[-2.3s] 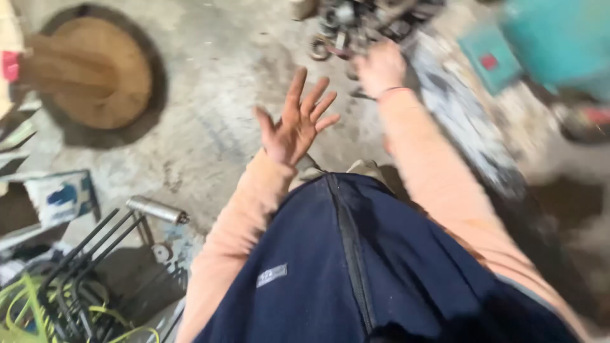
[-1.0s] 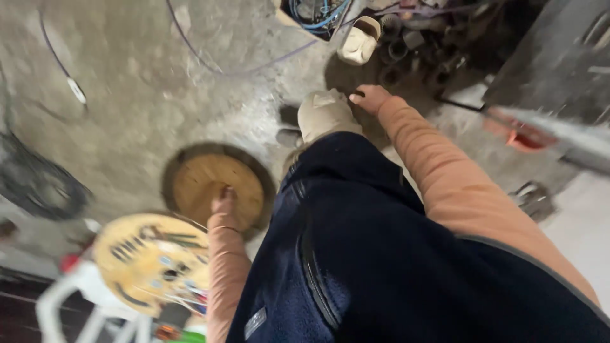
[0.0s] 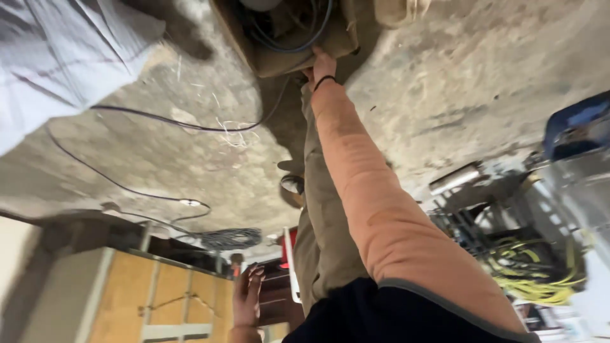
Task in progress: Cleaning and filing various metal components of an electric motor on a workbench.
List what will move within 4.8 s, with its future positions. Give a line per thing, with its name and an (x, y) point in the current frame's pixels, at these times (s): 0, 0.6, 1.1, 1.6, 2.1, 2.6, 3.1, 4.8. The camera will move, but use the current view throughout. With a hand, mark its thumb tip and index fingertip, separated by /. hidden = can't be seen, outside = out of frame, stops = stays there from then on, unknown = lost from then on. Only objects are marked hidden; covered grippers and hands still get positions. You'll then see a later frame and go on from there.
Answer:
cardboard box of scrap parts: (284, 29) (302, 110) (392, 318) (530, 341) outside outside outside outside
left hand: (255, 277)/(254, 265) (191, 255)/(190, 241) (322, 269)/(325, 233) (523, 312)/(523, 300) outside outside outside outside
right hand: (314, 40)/(310, 40) (336, 160)/(332, 161) (416, 336)/(411, 331) (538, 333)/(523, 326) outside outside outside unknown

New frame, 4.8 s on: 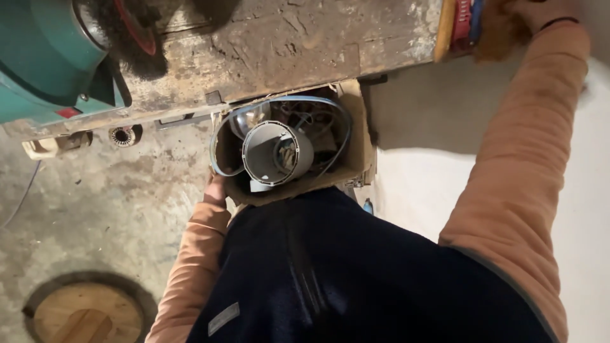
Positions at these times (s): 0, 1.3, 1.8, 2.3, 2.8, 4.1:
cardboard box of scrap parts: (291, 143) (287, 153) (289, 152) (286, 158) (271, 161) (260, 156)
orange-bristled hand brush: (498, 30) outside (370, 42) (333, 102) outside hidden
left hand: (235, 161)/(236, 150) (222, 182)/(217, 171) (221, 181)/(220, 175) (221, 186)/(219, 181) (213, 200)/(213, 192) (194, 192)/(194, 187)
right hand: (517, 5)/outside outside (399, 89)/(417, 37) (379, 109)/(386, 84) outside (307, 21)/(314, 11)

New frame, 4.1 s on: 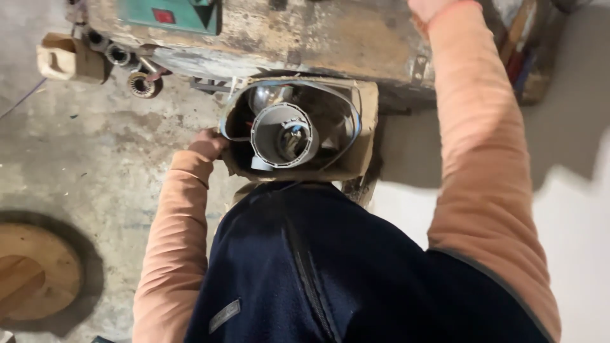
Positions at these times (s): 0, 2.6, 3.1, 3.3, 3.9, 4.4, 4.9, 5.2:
cardboard box of scrap parts: (299, 129) (294, 136) (293, 127) (294, 131) (256, 162) (293, 176) (295, 187) (289, 191)
orange-bristled hand brush: hidden hidden (337, 60) (354, 73) (402, 200) (410, 236) (390, 211) (366, 201)
left hand: (227, 141)/(225, 138) (221, 145)/(215, 141) (223, 148)/(217, 140) (230, 160)/(229, 143) (213, 202)/(209, 189) (251, 205)/(239, 179) (262, 223)/(250, 205) (258, 234)/(247, 217)

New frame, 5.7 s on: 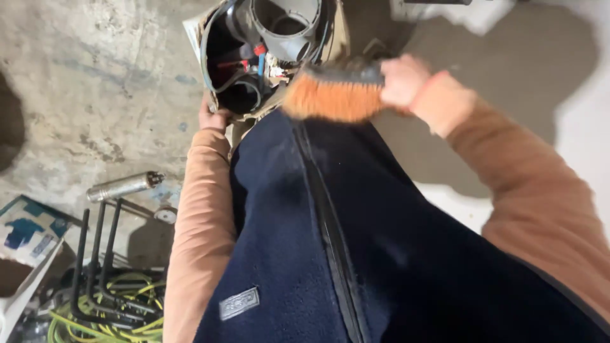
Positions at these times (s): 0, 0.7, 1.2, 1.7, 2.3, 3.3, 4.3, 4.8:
cardboard box of scrap parts: (272, 55) (230, 50) (193, 105) (199, 108) (206, 112) (258, 27) (243, 30) (190, 12)
orange-bristled hand brush: (343, 92) (306, 122) outside outside outside outside outside outside
left hand: (228, 113)/(215, 88) (204, 127)/(176, 106) (223, 213)/(197, 197) unknown
right hand: (389, 97)/(383, 80) (343, 123)/(340, 104) outside outside outside outside outside outside

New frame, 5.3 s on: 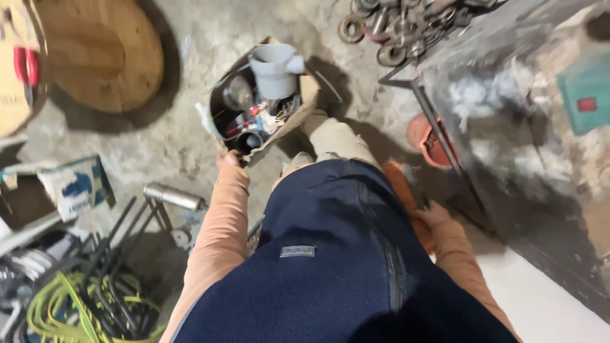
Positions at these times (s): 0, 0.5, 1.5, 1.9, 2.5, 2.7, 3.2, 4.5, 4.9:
cardboard box of scrap parts: (262, 100) outside outside stops
orange-bristled hand brush: (408, 202) (431, 101) (303, 83) (251, 184) (289, 198) (337, 199) (436, 248) outside outside
left hand: (238, 150)/(220, 147) (210, 15)/(190, 13) outside outside (323, 122)/(329, 133) (377, 126)/(381, 124) (463, 223)/(464, 223) (536, 211)/(539, 204) outside
right hand: (412, 211)/(424, 200) (429, 105)/(454, 98) (300, 80)/(324, 106) (248, 183)/(257, 201) (286, 209)/(287, 215) (335, 216)/(339, 224) (443, 266)/(447, 273) outside outside

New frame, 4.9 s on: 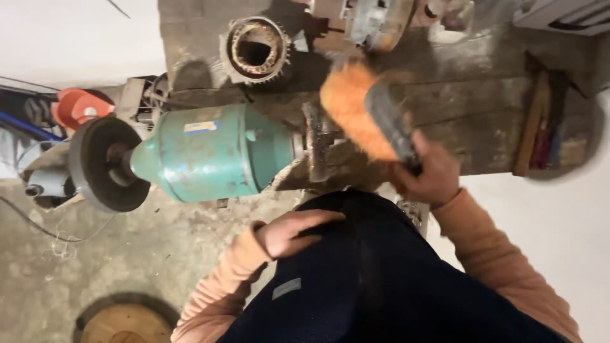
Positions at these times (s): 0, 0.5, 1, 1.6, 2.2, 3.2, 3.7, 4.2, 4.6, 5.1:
orange-bristled hand brush: (372, 116) (86, 55) outside (182, 2) (182, 2) (182, 2) (182, 2) hidden hidden hidden
motor rotor with pump housing: (372, 21) (372, 21) (372, 21) (372, 21) (377, 12) (485, 157) (504, 158) (518, 147) (494, 149) (488, 143)
red-handled screwdriver: (541, 147) (541, 147) (541, 147) (541, 147) (541, 147) (541, 147) (541, 147) (541, 147) (545, 148) (591, 152)
left hand: (320, 236)/(337, 215) (199, 127)/(116, 57) (195, 21)/outside (327, 6)/outside outside (512, 144)/(519, 126) (542, 143)/(540, 127) (580, 127)/(564, 96) (436, 157)/(435, 128) (526, 186)/(542, 140)
right hand: (395, 165)/(415, 131) (355, 147)/(369, 99) (455, 183)/(460, 172) (446, 194)/(451, 183) (430, 233)/(433, 224) (513, 197)/(514, 187) (565, 177)/(563, 169) (537, 172)/(562, 143) (539, 168)/(556, 153) (595, 168)/outside

